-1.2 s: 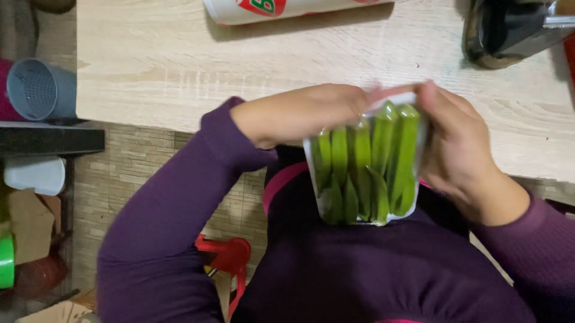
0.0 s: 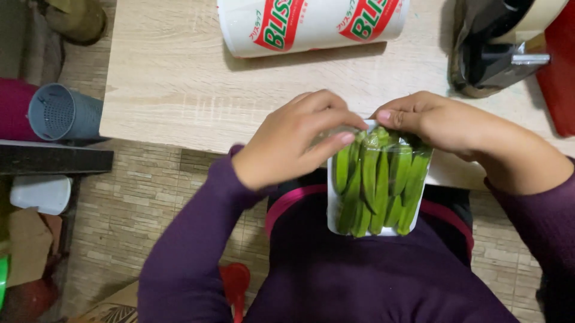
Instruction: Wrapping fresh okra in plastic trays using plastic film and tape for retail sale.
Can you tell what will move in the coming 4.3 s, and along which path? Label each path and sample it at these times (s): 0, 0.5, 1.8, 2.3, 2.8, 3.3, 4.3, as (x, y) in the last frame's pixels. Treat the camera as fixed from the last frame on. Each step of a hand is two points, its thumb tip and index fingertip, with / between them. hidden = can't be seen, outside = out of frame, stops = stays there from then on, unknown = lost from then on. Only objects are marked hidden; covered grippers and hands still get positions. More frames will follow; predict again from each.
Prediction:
white tray of okra in plastic film: (377, 179) (375, 174) (372, 159) (357, 170) (375, 169) (378, 172) (372, 176)
left hand: (351, 136)/(363, 129) (355, 128)/(355, 130) (388, 96)/(385, 103) (377, 106)/(375, 117) (380, 106)/(374, 115) (381, 94)/(374, 105) (384, 102)/(375, 107)
right hand: (376, 119)/(374, 139) (393, 134)/(394, 137) (398, 109)/(406, 111) (403, 128)/(392, 128) (422, 108)/(422, 114) (421, 95)/(417, 102) (397, 119)/(384, 122)

